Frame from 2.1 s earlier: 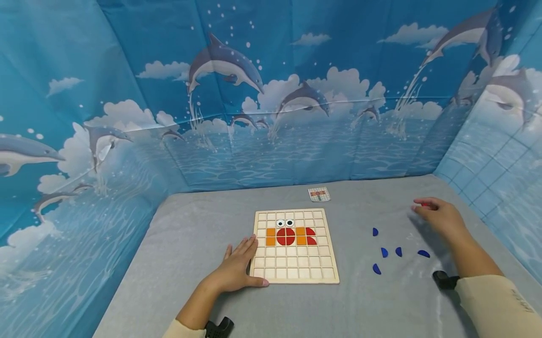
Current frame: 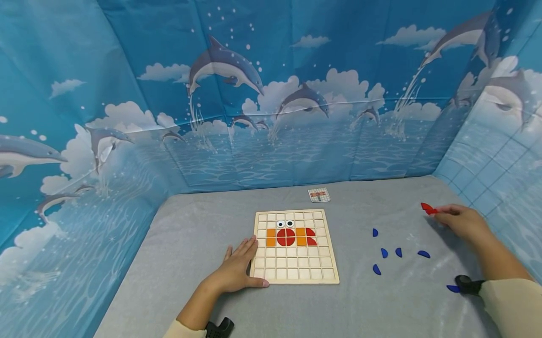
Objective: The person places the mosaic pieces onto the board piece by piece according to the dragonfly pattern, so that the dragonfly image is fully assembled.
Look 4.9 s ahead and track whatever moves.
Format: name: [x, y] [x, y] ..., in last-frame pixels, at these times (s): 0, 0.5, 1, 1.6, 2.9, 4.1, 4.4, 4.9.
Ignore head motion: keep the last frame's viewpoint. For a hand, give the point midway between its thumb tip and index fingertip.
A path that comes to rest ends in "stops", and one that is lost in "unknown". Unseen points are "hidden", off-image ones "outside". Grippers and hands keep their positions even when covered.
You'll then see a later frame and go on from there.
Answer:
red quarter-circle mosaic piece: hidden [396, 206] [355, 210] [310, 213] [261, 230] stops

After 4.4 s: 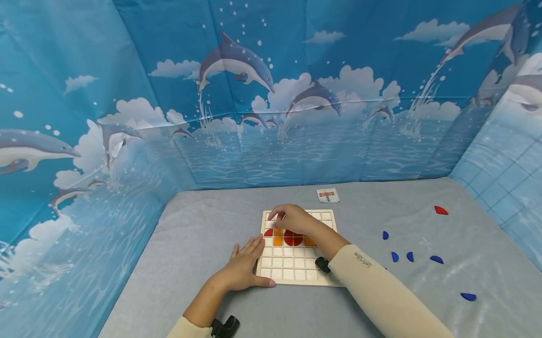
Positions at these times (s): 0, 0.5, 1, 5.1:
red quarter-circle mosaic piece: [440, 210] [440, 210] [440, 210] [441, 199]
right hand: [279, 224] [313, 205] [364, 194] [449, 202]

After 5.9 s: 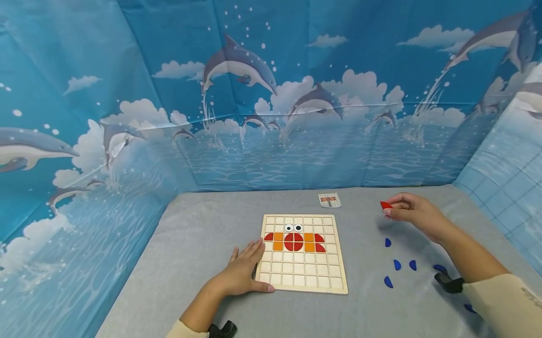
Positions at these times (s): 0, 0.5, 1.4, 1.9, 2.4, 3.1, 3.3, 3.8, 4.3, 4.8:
red quarter-circle mosaic piece: [385, 206] [355, 207] [299, 228] [278, 236] [269, 243] stops
right hand: [393, 206] [361, 206] [306, 227] [285, 236] [279, 242] [277, 244] [278, 244] [277, 246] [278, 246] [281, 224]

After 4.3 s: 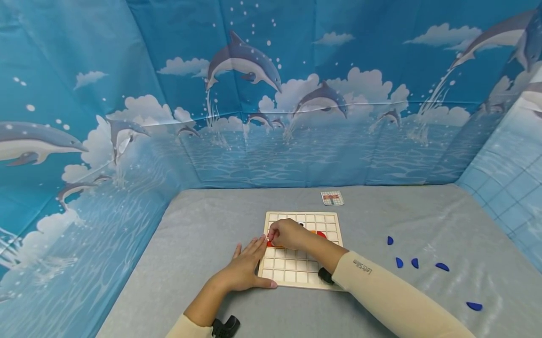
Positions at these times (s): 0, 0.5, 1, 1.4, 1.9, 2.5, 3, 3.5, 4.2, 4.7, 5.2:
blue semicircle mosaic piece: [390, 240] [390, 240] [390, 240] [390, 240] [390, 240] [390, 239] [390, 238] [389, 237] [341, 239] [313, 249] [303, 250]
right hand: [281, 243] [284, 222] [327, 203] [364, 203] [389, 219] [398, 235] [398, 239] [395, 239] [348, 241] [322, 252] [310, 254]

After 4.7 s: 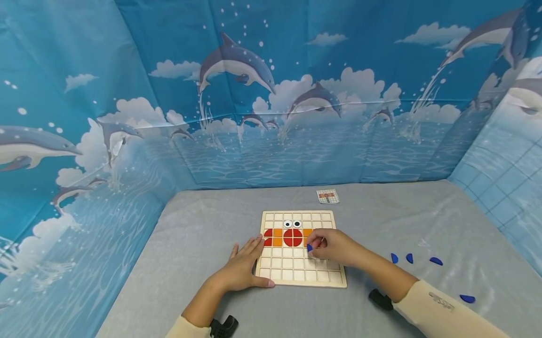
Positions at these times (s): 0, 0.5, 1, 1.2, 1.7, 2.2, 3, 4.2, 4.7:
blue semicircle mosaic piece: [309, 248] [299, 250] [298, 249] stops
blue semicircle mosaic piece: [394, 258] [394, 258] [394, 258] [394, 258] [394, 258] [394, 258] [394, 258] [392, 252] [389, 247]
right hand: [318, 251] [306, 253] [304, 251] [305, 249] [304, 248] [319, 235] [374, 235] [398, 253] [394, 248]

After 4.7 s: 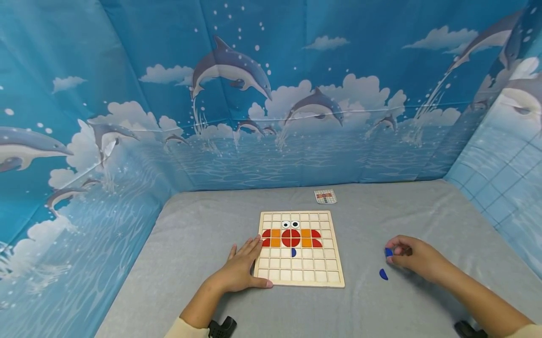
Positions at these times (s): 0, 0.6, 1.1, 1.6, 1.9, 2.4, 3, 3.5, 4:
blue semicircle mosaic piece: [389, 253] [355, 244] [327, 242] [305, 245] [293, 250] [287, 253] stops
right hand: [393, 253] [361, 244] [333, 240] [310, 242] [302, 246] [295, 251] [295, 254] [294, 253] [295, 245]

